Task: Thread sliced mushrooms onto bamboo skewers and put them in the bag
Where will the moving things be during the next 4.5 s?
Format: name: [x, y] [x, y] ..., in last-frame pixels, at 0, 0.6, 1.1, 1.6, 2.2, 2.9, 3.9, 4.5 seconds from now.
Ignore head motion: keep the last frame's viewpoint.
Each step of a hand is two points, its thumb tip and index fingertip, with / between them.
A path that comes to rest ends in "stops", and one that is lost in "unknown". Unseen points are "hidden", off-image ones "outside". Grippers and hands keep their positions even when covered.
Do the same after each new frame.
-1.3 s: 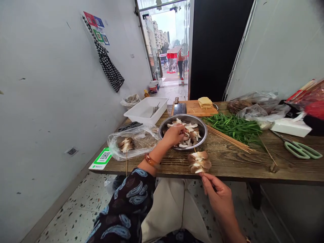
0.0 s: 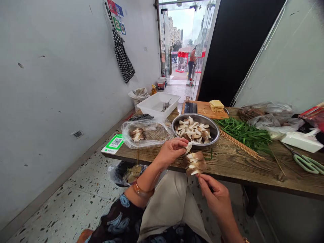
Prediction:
bamboo skewer full of mushrooms: [196, 163] [195, 165] [195, 165] [195, 163] [195, 161] [201, 162] [209, 159] [204, 162]
mushroom slice: [188, 147] [186, 146] [188, 149] [192, 152] [193, 150] [198, 154] [208, 150] [203, 153]
mushroom slice: hidden hidden hidden hidden hidden hidden [199, 122] [200, 141]
left hand: [189, 151]/[189, 147] [185, 148]/[184, 147] [187, 153]/[186, 153] [183, 143]/[188, 147] [194, 150]/[192, 151] [193, 144]/[193, 145] [202, 127]/[198, 127] [199, 142]/[198, 138]
right hand: [199, 179]/[195, 178] [199, 181]/[194, 180] [199, 181]/[194, 179] [199, 178]/[194, 176] [199, 178]/[194, 175] [205, 178]/[200, 176] [215, 176]/[208, 173] [209, 180]/[204, 177]

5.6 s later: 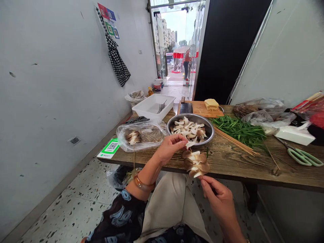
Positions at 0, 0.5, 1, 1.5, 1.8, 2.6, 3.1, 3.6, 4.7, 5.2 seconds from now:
bamboo skewer full of mushrooms: [196, 164] [195, 165] [195, 165] [195, 165] [195, 165] [195, 165] [192, 161] [190, 161] [181, 160] [152, 151]
mushroom slice: [190, 144] [184, 141] [188, 145] [188, 145] [189, 146] [191, 152] [190, 150] [187, 150] [177, 149] hidden
left hand: [188, 144]/[187, 144] [185, 141]/[183, 141] [188, 146]/[185, 145] [187, 147]/[185, 146] [188, 148]/[186, 148] [188, 149]/[189, 153] [187, 150]/[189, 149] [188, 149]/[188, 151] [177, 148]/[177, 151] [129, 143]/[131, 141]
right hand: [202, 182]/[197, 179] [200, 182]/[196, 180] [200, 182]/[195, 180] [201, 182]/[196, 180] [201, 182]/[196, 181] [200, 182]/[196, 182] [198, 179]/[193, 178] [195, 178]/[192, 174] [187, 181]/[185, 176] [160, 167]/[159, 165]

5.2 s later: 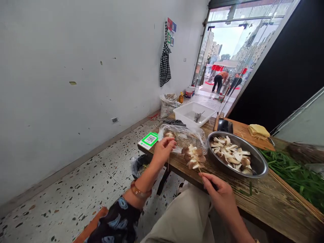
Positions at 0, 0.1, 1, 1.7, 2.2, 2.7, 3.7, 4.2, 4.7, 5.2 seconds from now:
bamboo skewer full of mushrooms: [194, 157] [185, 151] [178, 135] [177, 137] stops
clear plastic bag: [183, 138] [183, 139] [186, 136] [185, 136] [184, 136] [185, 136] [184, 135] [186, 133] [188, 132] [188, 132]
left hand: [175, 141]/[175, 139] [169, 133]/[168, 130] [171, 121]/[171, 122] unknown
right hand: [203, 178]/[198, 175] [194, 168]/[190, 167] [181, 144]/[180, 145] [168, 149]/[172, 153] [173, 150]/[172, 151] [172, 149]/[171, 151] [176, 147]/[178, 150] [180, 151]/[179, 153] [180, 149]/[179, 152] [180, 148]/[179, 151]

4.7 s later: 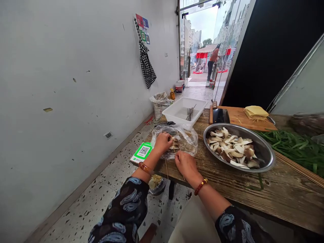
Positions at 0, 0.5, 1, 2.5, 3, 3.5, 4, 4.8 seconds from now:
bamboo skewer: hidden hidden hidden hidden [283, 156] [300, 161] [266, 169] [268, 180]
mushroom slice: hidden hidden hidden hidden hidden hidden [226, 141] [249, 153]
left hand: [172, 140]/[172, 140] [171, 140]/[171, 140] [170, 138]/[170, 136] [240, 179]/[245, 177] [239, 175]/[244, 177] [239, 175]/[243, 177] [230, 144]/[226, 143] [251, 160]/[239, 153]
right hand: [177, 156]/[177, 159] [177, 155]/[177, 158] [172, 156]/[174, 152] unknown

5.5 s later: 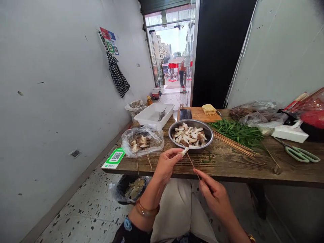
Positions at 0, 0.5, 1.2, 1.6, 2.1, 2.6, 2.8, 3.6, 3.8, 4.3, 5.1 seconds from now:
bamboo skewer: [194, 167] [193, 170] [197, 172] [196, 168] [203, 166] [205, 166] [206, 166] [207, 165] [203, 168] [198, 170] [197, 171]
mushroom slice: [184, 151] [184, 154] [191, 157] [201, 170] [205, 170] [207, 170] [207, 170] [209, 170] [205, 172] [200, 173] [198, 175]
mushroom slice: hidden hidden hidden hidden hidden hidden [187, 139] [196, 143] [192, 146] [192, 148] [194, 154]
left hand: [184, 155]/[184, 151] [183, 156]/[182, 155] [190, 160]/[188, 159] [200, 172]/[198, 172] [186, 137]/[183, 139] [187, 140]/[184, 141] [188, 139]/[184, 140] [198, 144]/[198, 139] [193, 148]/[193, 145] [191, 150]/[187, 150] [191, 157]/[192, 156]
right hand: [200, 182]/[193, 170] [201, 187]/[193, 174] [205, 186]/[196, 175] [204, 182]/[197, 178] [210, 179]/[203, 178] [212, 179]/[205, 178] [213, 180]/[206, 178] [215, 180]/[207, 177] [211, 182]/[204, 180] [205, 183]/[198, 181] [203, 184]/[197, 181]

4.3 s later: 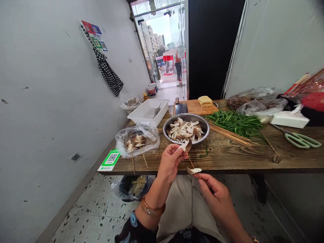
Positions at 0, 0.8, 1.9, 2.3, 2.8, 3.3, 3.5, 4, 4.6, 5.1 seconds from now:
bamboo skewer: [193, 167] [192, 169] [198, 164] [205, 159] [205, 159] [203, 160] [196, 163] [192, 165] stops
mushroom slice: [195, 171] [194, 173] [201, 174] [209, 168] [209, 168] [206, 170] [200, 173] [197, 174] stops
mushroom slice: [186, 145] [187, 152] [204, 165] [208, 161] [208, 161] [206, 162] [200, 165] [196, 167] stops
mushroom slice: hidden hidden hidden hidden hidden [181, 131] [187, 138] [185, 147] [184, 150] [184, 149]
left hand: [184, 148]/[180, 148] [185, 155]/[185, 154] [199, 166]/[202, 165] [187, 137]/[189, 134] [184, 133]/[186, 132] [182, 128]/[182, 129] [185, 135]/[184, 135] [182, 149]/[181, 148] [183, 154]/[180, 151] [182, 153]/[178, 154]
right hand: [200, 181]/[194, 179] [199, 182]/[193, 179] [203, 178]/[198, 178] [210, 173]/[204, 173] [211, 173]/[205, 175] [209, 175]/[203, 175] [204, 178]/[198, 179] [199, 180]/[194, 181] stops

